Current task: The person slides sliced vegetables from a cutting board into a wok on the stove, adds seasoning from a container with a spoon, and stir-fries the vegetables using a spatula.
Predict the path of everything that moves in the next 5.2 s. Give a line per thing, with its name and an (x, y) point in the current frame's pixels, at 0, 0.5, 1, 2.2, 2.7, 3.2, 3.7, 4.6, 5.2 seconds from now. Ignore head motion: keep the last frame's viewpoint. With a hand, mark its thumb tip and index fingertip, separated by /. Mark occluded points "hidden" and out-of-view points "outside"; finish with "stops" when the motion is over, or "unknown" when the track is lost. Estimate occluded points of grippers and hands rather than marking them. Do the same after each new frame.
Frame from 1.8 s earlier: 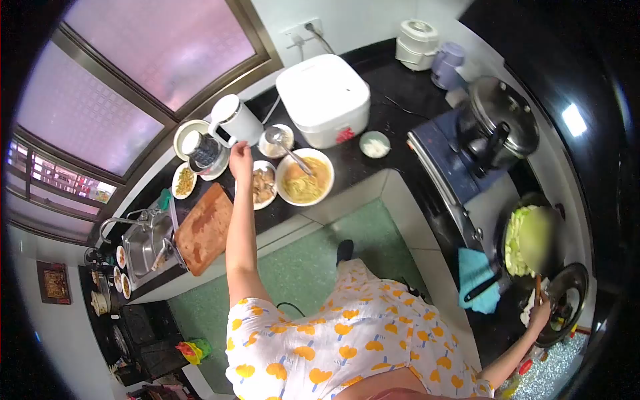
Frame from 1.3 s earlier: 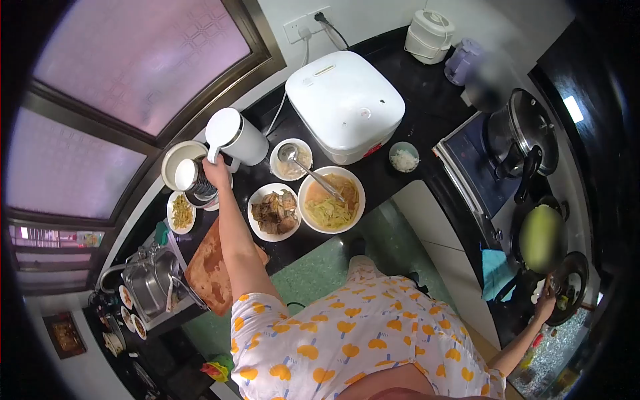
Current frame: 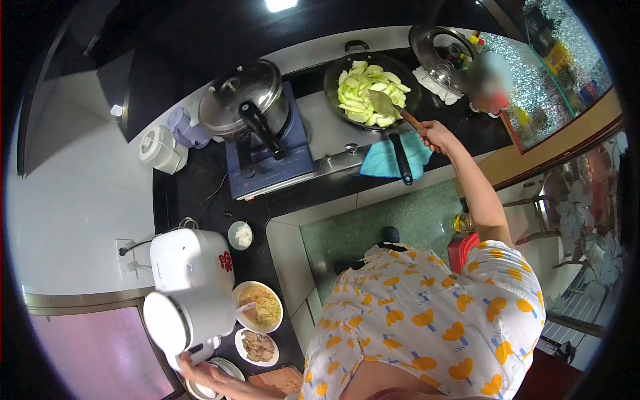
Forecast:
white electric kettle: (190, 319) (339, 165) (362, 137) (201, 318) (180, 351) (191, 347) (184, 345) (203, 341) (203, 341)
metal spatula with wooden handle: (402, 114) (409, 110) (414, 113) (396, 86) (386, 104) (391, 106) (390, 102) (379, 90) hidden
left hand: (182, 356)/(179, 350) (319, 185)/(308, 175) (354, 128)/(349, 123) (205, 348)/(195, 345) (183, 364)/(179, 364) (193, 357)/(190, 357) (191, 359)/(192, 370) (415, 321)/(529, 272) (478, 156)/(470, 144)
right hand: (420, 133)/(416, 132) (430, 125)/(425, 127) (427, 125)/(424, 127) (422, 93)/(421, 89) (406, 110)/(411, 104) (408, 115)/(418, 107) (404, 115)/(423, 112) (384, 85)/(393, 80) (403, 82)/(401, 80)

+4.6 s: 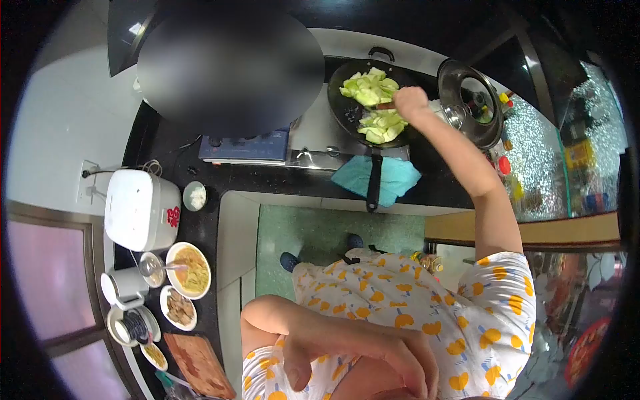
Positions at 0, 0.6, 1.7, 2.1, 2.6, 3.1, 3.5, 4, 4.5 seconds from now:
metal spatula with wooden handle: (383, 106) hidden (430, 120) (408, 104) (384, 115) (403, 100) (401, 129) (431, 128) (405, 98)
sliced green vegetables: (374, 102) (368, 96) (368, 109) (365, 101) (374, 101) (388, 117) (366, 106) (377, 103) (364, 100)
left hand: (278, 380)/(421, 396) (450, 222)/(447, 206) (373, 174)/(377, 185) stops
right hand: (390, 104)/(402, 102) (412, 108)/(411, 106) (437, 118)/(442, 112) (411, 111)/(424, 108) (387, 121)/(401, 118) (407, 103)/(428, 98) (404, 125)/(407, 110) (441, 122)/(440, 113) (424, 105)/(423, 103)

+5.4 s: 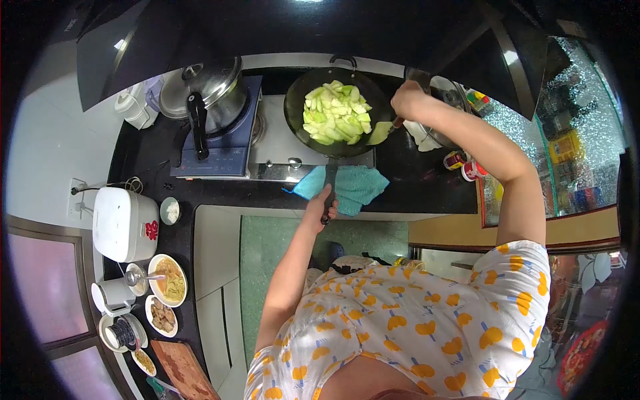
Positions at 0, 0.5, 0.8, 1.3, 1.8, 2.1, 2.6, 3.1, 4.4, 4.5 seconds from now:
metal spatula with wooden handle: (394, 125) (360, 102) (388, 128) (358, 102) (360, 137) (350, 108) (371, 127) (352, 113) (362, 112) (360, 105)
sliced green vegetables: (336, 113) (323, 115) (329, 119) (321, 113) (327, 116) (327, 108) (327, 114) (313, 118) (328, 109) (324, 107)
right hand: (404, 123)/(408, 109) (372, 100)/(374, 99) (395, 130)/(403, 114) (379, 101)/(374, 101) (374, 136)/(375, 134) (374, 108)/(367, 105) (381, 122)/(384, 122) (370, 103)/(372, 105) (376, 112)/(377, 113) (375, 103)/(376, 104)

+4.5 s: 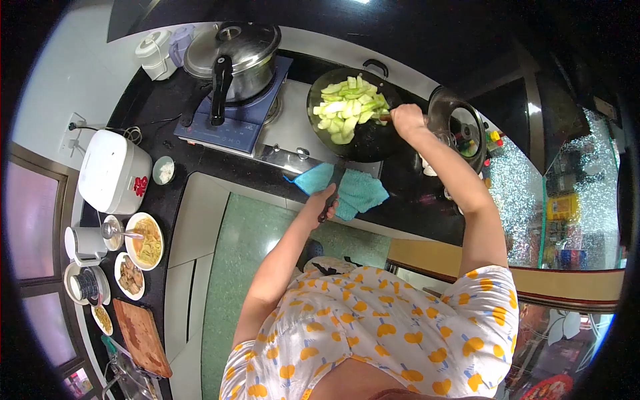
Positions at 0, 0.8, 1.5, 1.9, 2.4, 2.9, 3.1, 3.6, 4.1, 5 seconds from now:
metal spatula with wooden handle: (385, 115) (367, 127) (344, 109) (387, 111) (377, 116) (389, 139) (379, 132) (401, 128) (384, 135) (376, 139)
sliced green vegetables: (349, 107) (346, 107) (355, 119) (362, 131) (355, 120) (358, 122) (357, 121) (362, 121) stops
right hand: (400, 117)/(400, 119) (378, 132)/(381, 133) (356, 111)/(361, 111) (401, 110)/(414, 119) (387, 121)/(388, 131) (411, 147)/(407, 148) (385, 134)/(394, 145) (414, 134)/(414, 140) (387, 139)/(400, 155) (388, 150)/(377, 140)

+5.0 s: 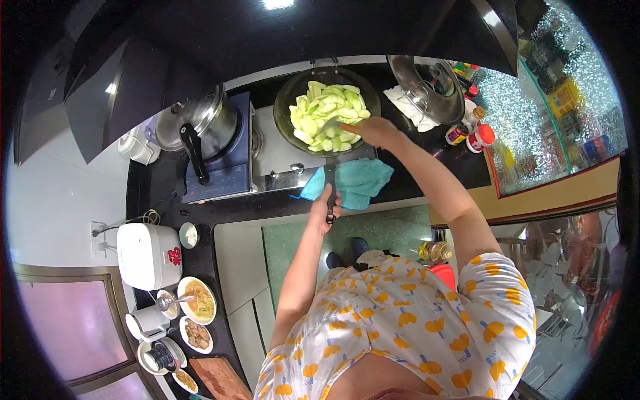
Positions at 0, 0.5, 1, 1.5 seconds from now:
metal spatula with wooden handle: (345, 127) (362, 150) stops
right hand: (359, 131)/(347, 127) (377, 174)/(380, 156) (375, 183)/(380, 165) (370, 180)/(375, 162)

